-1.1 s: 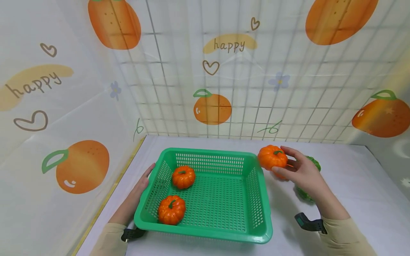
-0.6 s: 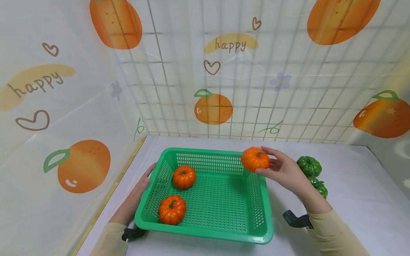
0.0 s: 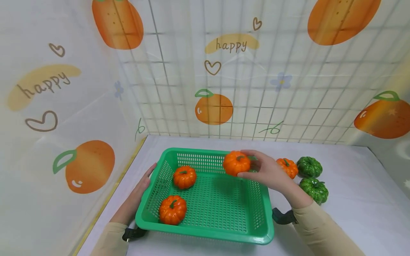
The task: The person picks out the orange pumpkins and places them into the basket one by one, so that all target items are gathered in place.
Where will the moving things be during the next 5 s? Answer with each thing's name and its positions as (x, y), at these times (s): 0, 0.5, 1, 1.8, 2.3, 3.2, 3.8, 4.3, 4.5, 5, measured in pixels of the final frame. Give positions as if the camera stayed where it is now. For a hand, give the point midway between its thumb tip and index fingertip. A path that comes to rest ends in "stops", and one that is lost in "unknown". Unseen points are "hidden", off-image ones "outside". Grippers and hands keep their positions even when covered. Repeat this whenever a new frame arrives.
orange pumpkin: (236, 164) (226, 167) (220, 172) (220, 179) stops
right hand: (238, 163) (226, 167) (220, 171) (221, 178) (221, 180) (220, 177) (219, 172) (239, 164) (250, 160) (279, 151)

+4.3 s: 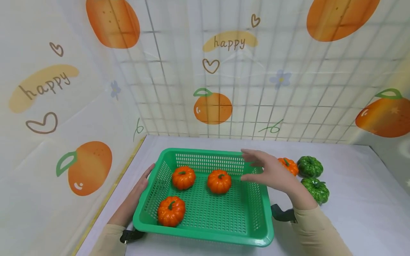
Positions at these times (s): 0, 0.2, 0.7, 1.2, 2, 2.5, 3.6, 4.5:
orange pumpkin: (288, 167) (288, 167) (288, 167) (288, 167) (284, 168) (282, 162) (272, 155) (240, 173)
right hand: (238, 165) (250, 160) (279, 151) (282, 157) (279, 165) (280, 160) (273, 153) (241, 169)

